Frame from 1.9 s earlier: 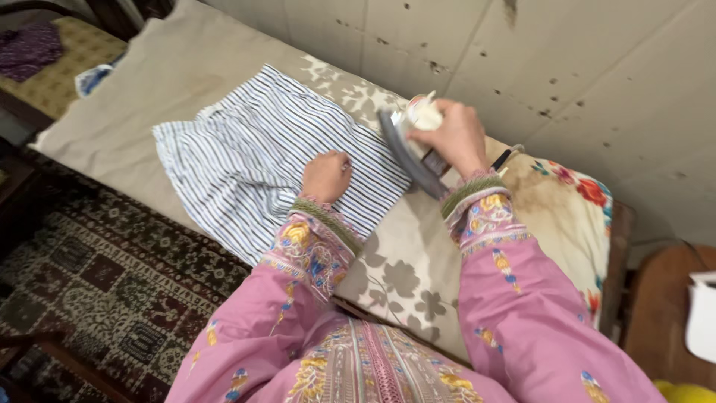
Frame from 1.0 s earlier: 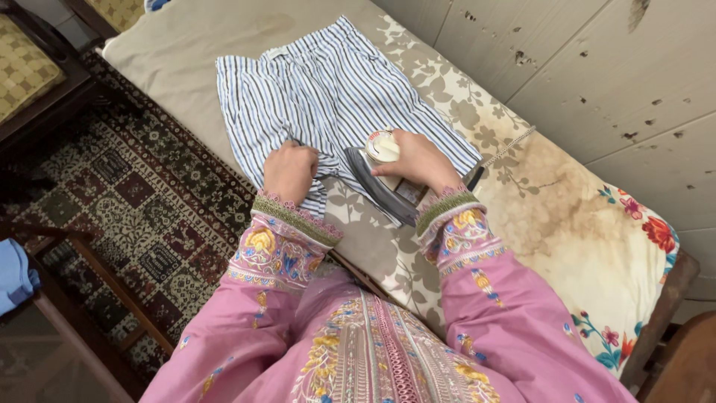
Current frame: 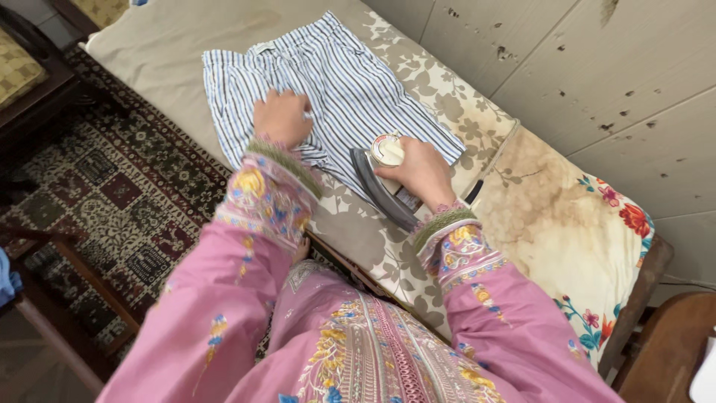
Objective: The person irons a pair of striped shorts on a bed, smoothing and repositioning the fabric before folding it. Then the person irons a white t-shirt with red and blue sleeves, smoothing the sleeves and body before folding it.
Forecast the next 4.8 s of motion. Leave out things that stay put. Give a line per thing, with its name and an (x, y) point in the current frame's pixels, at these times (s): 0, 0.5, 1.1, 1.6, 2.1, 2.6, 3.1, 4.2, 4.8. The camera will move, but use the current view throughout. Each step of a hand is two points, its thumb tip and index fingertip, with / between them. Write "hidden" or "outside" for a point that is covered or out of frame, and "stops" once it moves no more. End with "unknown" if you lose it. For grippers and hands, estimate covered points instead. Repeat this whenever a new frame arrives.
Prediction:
blue and white striped shorts: (319, 106) (331, 122) (326, 152) (339, 135) (370, 154) (362, 157) (359, 151) (361, 161) (357, 150)
white and grey clothes iron: (394, 185) (372, 162) (342, 113) (385, 167) (454, 178) (498, 184) stops
left hand: (306, 123)/(305, 115) (309, 93)/(291, 77) (303, 85)/(293, 82) (335, 88)/(331, 75) (396, 112)/(384, 91) (399, 98)/(394, 106) (401, 96)/(403, 105) (398, 110)/(396, 111) (395, 82)/(385, 81)
right hand: (377, 173)/(396, 157) (353, 143)/(375, 128) (324, 89)/(348, 75) (373, 152)/(388, 135) (446, 172)/(464, 148) (430, 137)/(455, 113) (397, 117)/(409, 112) (410, 119)/(416, 106) (384, 119)/(396, 104)

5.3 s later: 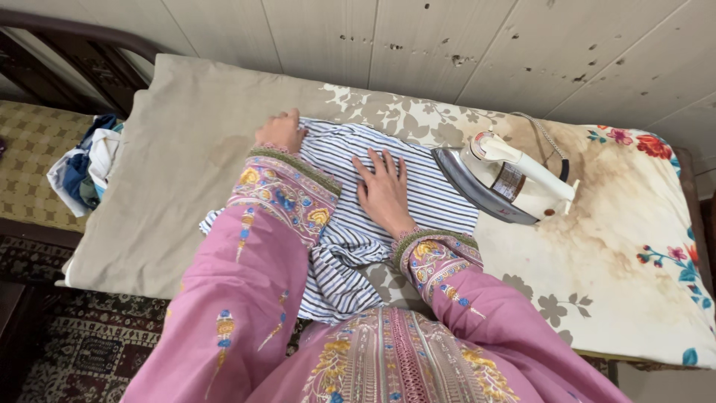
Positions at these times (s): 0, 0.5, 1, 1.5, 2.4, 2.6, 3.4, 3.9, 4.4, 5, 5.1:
blue and white striped shorts: (349, 207) (356, 203) (356, 203) (344, 220) (348, 218) (348, 220) (344, 205) (349, 221) (361, 186) stops
white and grey clothes iron: (503, 179) (503, 179) (465, 180) (358, 171) (395, 175) (366, 162) (455, 184) (382, 205) (342, 196) (456, 230) (466, 219)
left hand: (308, 133)/(294, 117) (326, 131)/(313, 118) (353, 160)/(338, 132) (282, 143)/(273, 148) (276, 138)/(274, 148) (276, 138)/(273, 149) (287, 152)/(274, 150) (283, 151)/(271, 155) (254, 176)/(253, 174) (365, 162)/(338, 142) (367, 164)/(340, 142)
right hand: (360, 184)/(353, 157) (427, 160)/(453, 121) (451, 167)/(472, 147) (335, 167)/(326, 105) (367, 169)/(388, 145) (343, 161)/(359, 135) (432, 180)/(444, 149) (354, 199)/(367, 170) (322, 192)/(327, 163) (435, 226)/(444, 202) (441, 206)/(454, 182)

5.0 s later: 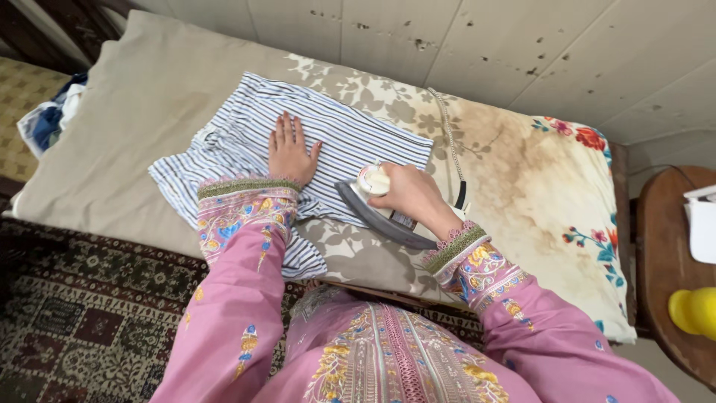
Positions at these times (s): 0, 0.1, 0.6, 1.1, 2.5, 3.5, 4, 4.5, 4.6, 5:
blue and white striped shorts: (308, 162) (308, 162) (308, 162) (312, 176) (288, 118) (281, 127) (281, 127) (281, 127) (281, 127) (254, 121)
white and grey clothes iron: (389, 209) (400, 199) (435, 153) (498, 177) (498, 177) (498, 177) (499, 167) (403, 152) (372, 149) (305, 128)
left hand: (319, 141)/(294, 118) (321, 143)/(295, 118) (325, 143)/(300, 118) (253, 107)/(233, 79) (205, 162)/(195, 139) (289, 143)/(277, 126) (388, 177)/(376, 147) (261, 134)/(246, 119) (221, 125)/(186, 108) (185, 108)/(169, 115)
right hand: (372, 205)/(385, 184) (380, 188)/(396, 166) (417, 137)/(440, 117) (426, 156)/(446, 114) (370, 216)/(371, 209) (373, 141)/(386, 114) (481, 152)/(524, 124) (392, 138)/(408, 117) (360, 136)/(374, 111) (285, 122)/(318, 105)

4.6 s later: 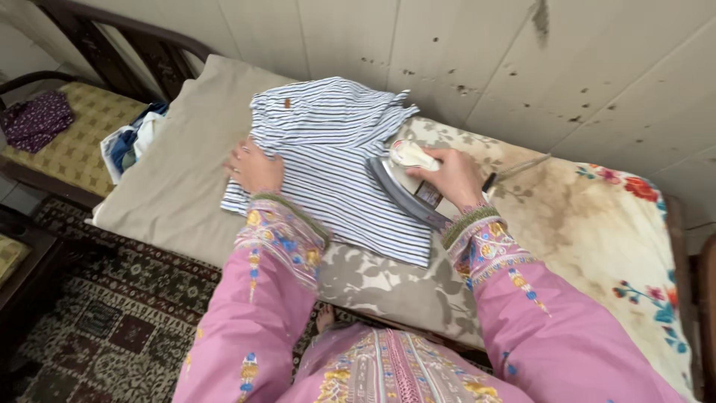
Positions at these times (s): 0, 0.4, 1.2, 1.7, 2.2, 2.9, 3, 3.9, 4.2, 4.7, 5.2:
blue and white striped shorts: (327, 159) (308, 153) (308, 143) (312, 138) (294, 138) (288, 136) (288, 136) (279, 140) (296, 140) stops
white and grey clothes iron: (420, 188) (347, 160) (278, 160) (244, 145) (325, 188) (181, 167) (161, 165) (182, 202) (182, 196) (150, 147) (109, 178)
left hand: (280, 155)/(252, 140) (250, 138)/(235, 144) (245, 149)/(240, 141) (236, 164)/(228, 169) (223, 165)/(212, 167) (200, 161)/(205, 169) (189, 164)/(196, 170) (206, 178)/(201, 186) (236, 153)/(225, 158) (229, 151)/(226, 153) (221, 152)/(218, 146)
right hand: (408, 174)/(423, 152) (339, 157)/(370, 143) (296, 165)/(316, 140) (258, 157)/(283, 135) (348, 190)/(372, 159) (235, 178)/(263, 155) (227, 179)/(249, 153) (289, 226)/(305, 198) (288, 213)/(313, 186) (235, 153)/(259, 132) (269, 208)/(281, 186)

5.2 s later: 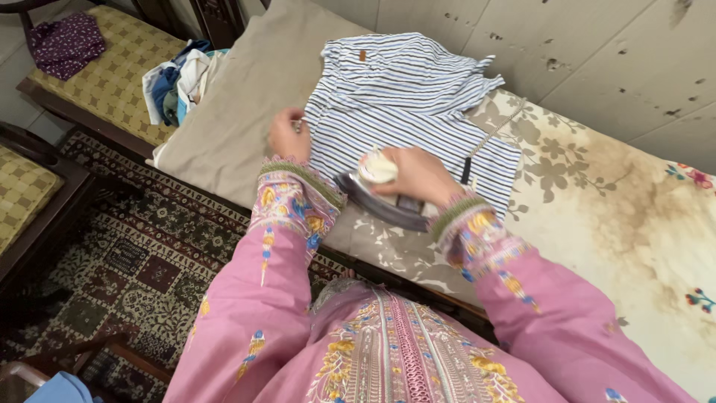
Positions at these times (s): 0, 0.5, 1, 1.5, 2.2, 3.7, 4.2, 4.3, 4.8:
blue and white striped shorts: (401, 118) (401, 118) (401, 118) (410, 128) (401, 174) (320, 200) (381, 181) stops
white and grey clothes iron: (392, 196) (488, 219) (514, 160) (608, 203) (639, 259) stops
left hand: (303, 123)/(300, 115) (380, 155)/(360, 129) (377, 158)/(362, 136) (346, 172)/(308, 161) (310, 203)/(292, 190) (157, 121)/(146, 107) (349, 55)/(340, 38) (361, 62)/(356, 44) (379, 87)/(384, 56)
right hand: (371, 194)/(379, 170) (459, 202)/(486, 185) (486, 136)/(517, 132) (577, 180)/(619, 162) (440, 274)/(441, 271) (473, 177)/(458, 174) (511, 181)/(505, 182) (503, 188)/(500, 188) (501, 187)/(515, 172)

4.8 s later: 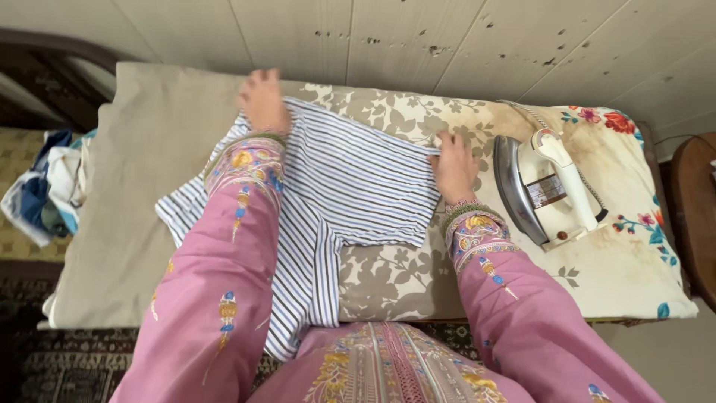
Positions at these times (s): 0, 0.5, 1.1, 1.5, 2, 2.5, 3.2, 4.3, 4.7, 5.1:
blue and white striped shorts: (324, 196) (292, 192) (301, 206) (312, 206) (316, 210) (303, 218) (262, 190) (269, 216) (284, 212) (284, 212)
white and grey clothes iron: (545, 190) (545, 190) (545, 190) (545, 190) (550, 187) (473, 208) (359, 225) (356, 230) (382, 235) (419, 228)
left hand: (284, 106)/(277, 75) (403, 215)/(391, 198) (392, 239)/(389, 234) (409, 249)/(406, 242) (402, 241)/(380, 238) (404, 249)/(395, 250) (303, 248)/(281, 227) (376, 246)/(373, 255) (363, 260)/(365, 267) (329, 223)/(322, 222)
right hand: (432, 159)/(438, 140) (439, 151)/(423, 142) (432, 156)/(422, 157) (443, 156)/(436, 154) (515, 155)/(556, 116) (432, 182)/(430, 155) (335, 213)/(337, 193) (335, 224)/(328, 195) (360, 230)/(347, 203) (388, 215)/(394, 189)

